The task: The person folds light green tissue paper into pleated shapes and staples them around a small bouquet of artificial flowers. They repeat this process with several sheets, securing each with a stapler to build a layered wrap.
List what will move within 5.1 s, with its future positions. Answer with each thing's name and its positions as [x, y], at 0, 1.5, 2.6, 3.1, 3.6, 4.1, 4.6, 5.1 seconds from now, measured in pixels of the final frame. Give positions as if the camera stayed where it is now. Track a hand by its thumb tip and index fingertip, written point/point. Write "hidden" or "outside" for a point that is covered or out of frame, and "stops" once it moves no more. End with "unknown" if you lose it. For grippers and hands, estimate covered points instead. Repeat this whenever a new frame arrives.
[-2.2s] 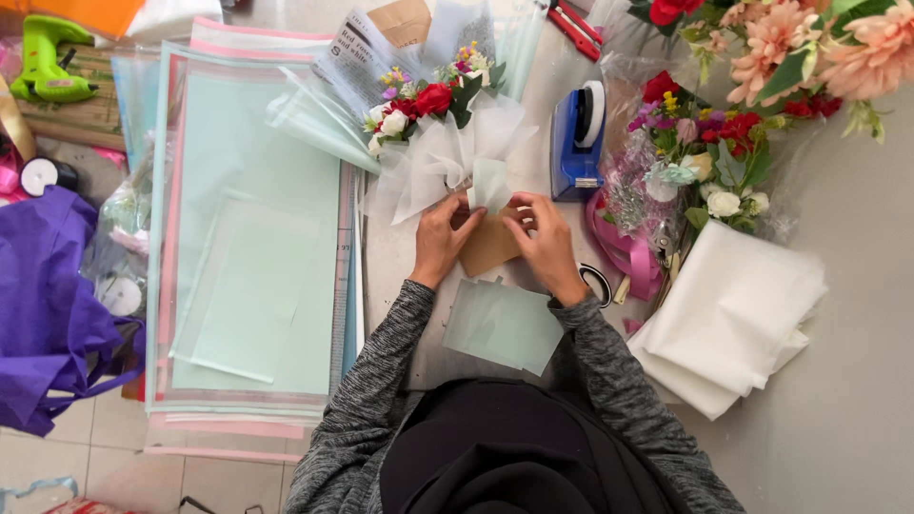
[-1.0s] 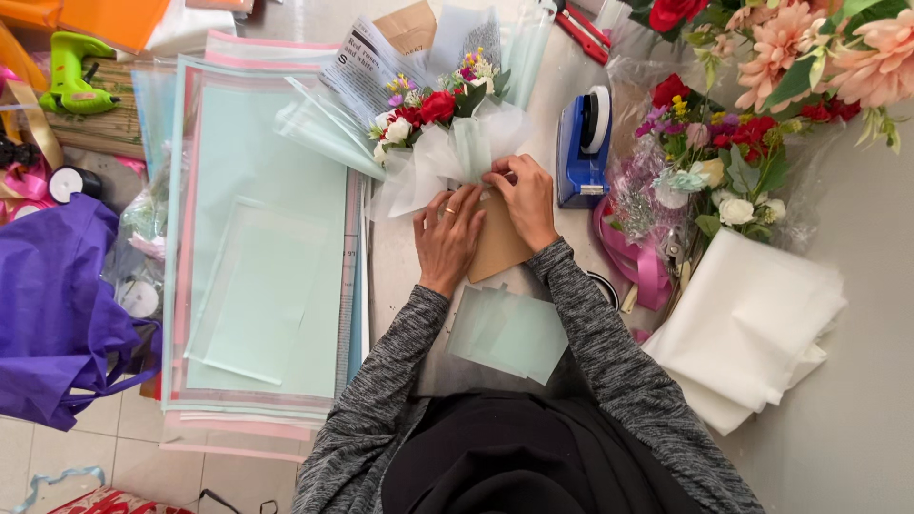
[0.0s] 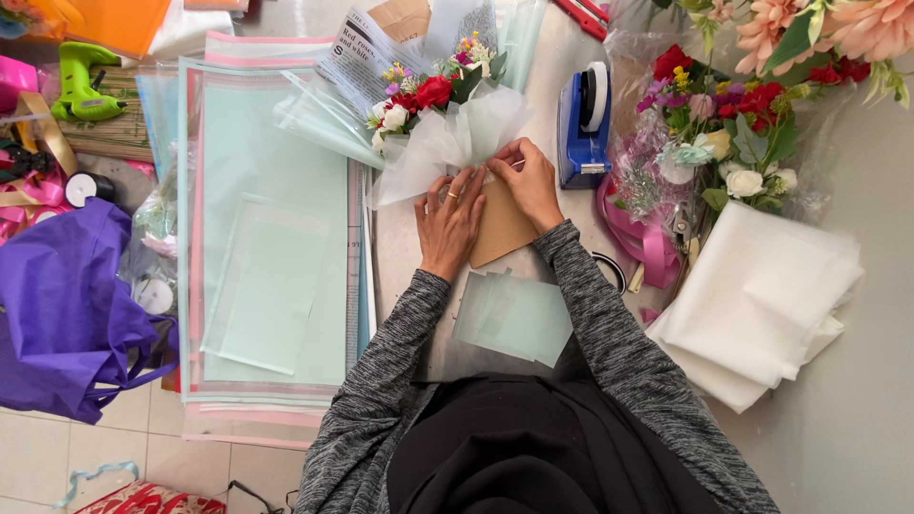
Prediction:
right hand: [485, 161]/[500, 157] [477, 113]/[487, 84] [599, 150]/[600, 152] [593, 186]/[594, 189] [585, 188]/[593, 184] [503, 165]/[507, 137] [493, 163]/[500, 141] [490, 163]/[501, 144]

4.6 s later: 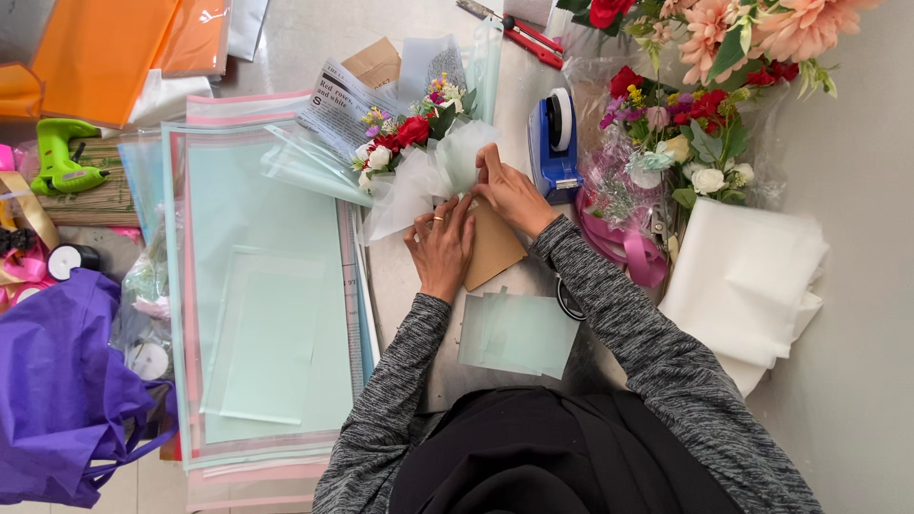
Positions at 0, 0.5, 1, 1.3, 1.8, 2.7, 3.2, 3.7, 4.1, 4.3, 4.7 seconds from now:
left hand: [469, 216]/[470, 198] [470, 216]/[469, 196] [471, 215]/[468, 197] [470, 215]/[468, 196] [469, 216]/[467, 197] [469, 222]/[465, 198] [466, 227]/[454, 212] stops
right hand: [475, 189]/[479, 168] [472, 188]/[481, 170] [473, 189]/[484, 164] [475, 187]/[500, 172] [473, 207]/[479, 186] [573, 177]/[580, 169] [571, 168]/[572, 171] [567, 195]/[573, 197] [568, 205]/[577, 206] [529, 225]/[525, 214] [467, 204]/[458, 181]

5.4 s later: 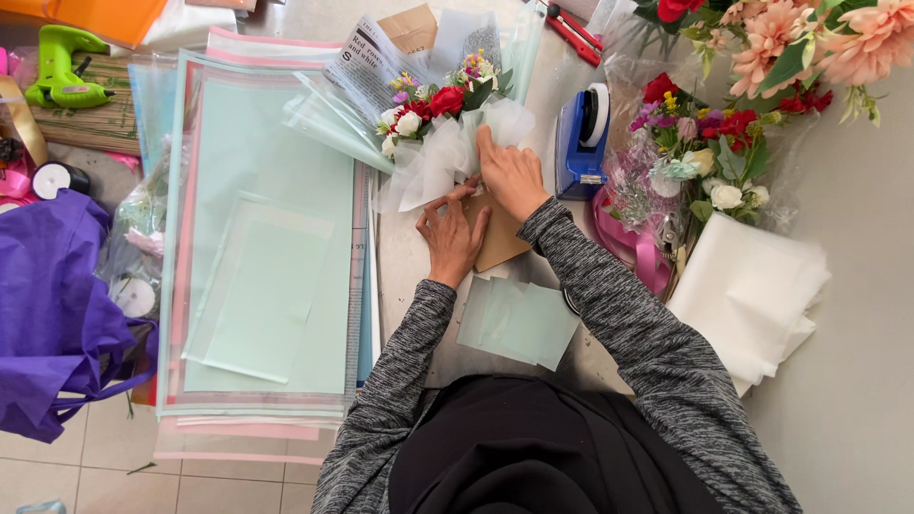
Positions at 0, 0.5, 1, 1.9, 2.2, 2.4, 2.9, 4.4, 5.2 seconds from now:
left hand: [489, 206]/[471, 194] [489, 208]/[471, 195] [488, 208]/[470, 193] [487, 210]/[470, 184] [489, 208]/[481, 180] [497, 206]/[497, 179] [482, 220]/[474, 192] [485, 311]/[492, 311] [480, 319]/[468, 308]
right hand: [493, 163]/[482, 142] [493, 163]/[495, 150] [488, 189]/[488, 177] [500, 200]/[477, 187] [508, 197]/[491, 177] [510, 196]/[503, 180] [556, 326]/[570, 303] [565, 300]/[575, 308] [548, 302]/[552, 294]

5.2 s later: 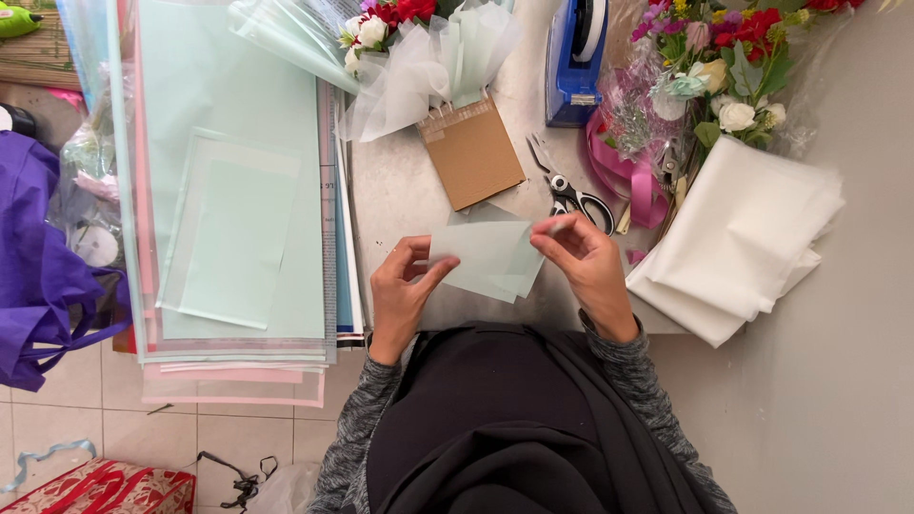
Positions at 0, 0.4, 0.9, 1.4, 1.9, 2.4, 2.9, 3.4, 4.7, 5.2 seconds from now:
light green paper sheet: [483, 257] [470, 226] [463, 211] [471, 207] [482, 219] [496, 239] [490, 229] [490, 222] [477, 241] [483, 238]
left hand: [455, 258]/[442, 247] [440, 230]/[432, 228] [443, 232]/[433, 225] [469, 232]/[465, 226] [477, 243]/[468, 240] [489, 264]/[482, 262] [482, 258]/[474, 249] [485, 249]/[447, 205] [487, 268]/[473, 258] [494, 261]/[471, 258]
right hand: [527, 238]/[532, 229] [507, 213]/[512, 205] [512, 209]/[517, 203] [479, 232]/[484, 223] [482, 246]/[484, 242] [494, 268]/[502, 264] [492, 260]/[497, 250] [496, 249]/[531, 225] [496, 259]/[500, 249] [497, 253]/[498, 249]

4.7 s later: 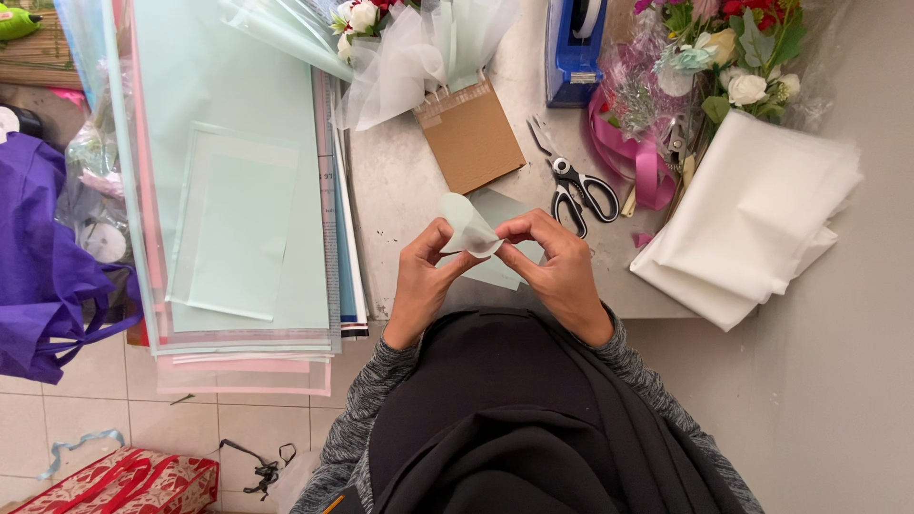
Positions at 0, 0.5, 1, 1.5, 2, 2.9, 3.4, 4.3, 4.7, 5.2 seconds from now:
light green paper sheet: [470, 227] [476, 224] [474, 219] [469, 204] [451, 193] [418, 164] [410, 155] [428, 173] stops
left hand: [484, 255]/[469, 246] [490, 248]/[467, 245] [495, 252]/[482, 227] [480, 239]/[469, 234] [467, 222]/[454, 234] [433, 184]/[412, 198] [434, 177]/[415, 190] [479, 171]/[458, 158] [467, 164]/[449, 155] [479, 166]/[463, 157]
right hand: [491, 246]/[494, 235] [492, 239]/[493, 235] [496, 235]/[497, 236] [493, 232]/[499, 231] [527, 200]/[533, 150] [574, 74]/[582, 68] [570, 107]/[577, 109] [478, 166]/[473, 171] [484, 167]/[479, 169] [481, 159]/[477, 166]

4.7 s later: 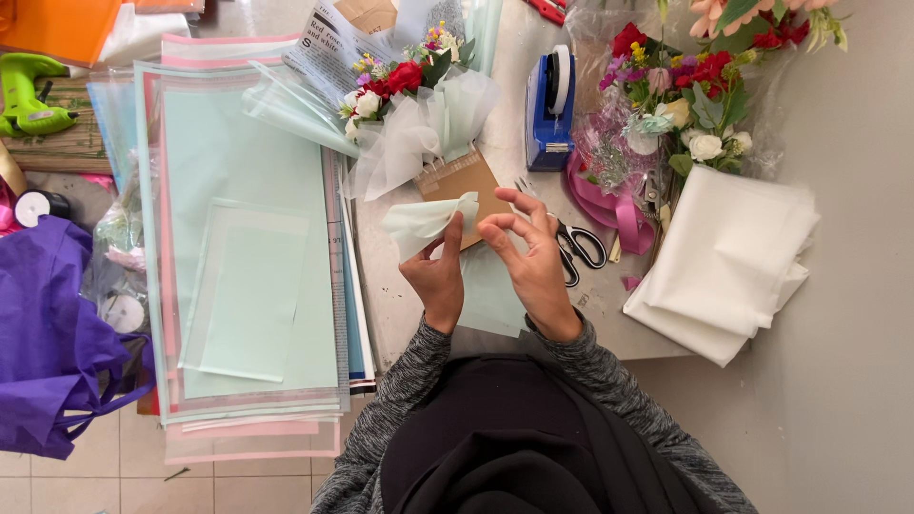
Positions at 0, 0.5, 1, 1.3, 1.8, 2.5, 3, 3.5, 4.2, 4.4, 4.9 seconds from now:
light green paper sheet: [428, 223] [434, 227] [420, 219] [430, 226] [430, 227] [439, 212] [450, 199] [465, 222] [444, 167] [434, 142] [434, 134]
left hand: [466, 223]/[450, 215] [477, 224]/[463, 216] [456, 216]/[449, 212] [472, 217]/[463, 216] [469, 216]/[472, 222] [463, 231]/[451, 228] [465, 238]/[454, 227] [461, 255]/[455, 239] [453, 203]/[439, 197] [442, 176]/[433, 171] [434, 164]/[422, 163]
right hand: [484, 227]/[479, 229] [480, 219]/[476, 225] [499, 213]/[495, 217] [474, 223]/[473, 223] [474, 219]/[475, 221] [474, 233]/[479, 176] [467, 232]/[474, 191] [451, 253]/[456, 245] [458, 197]/[462, 197] [449, 169]/[460, 166] [447, 158]/[454, 151]

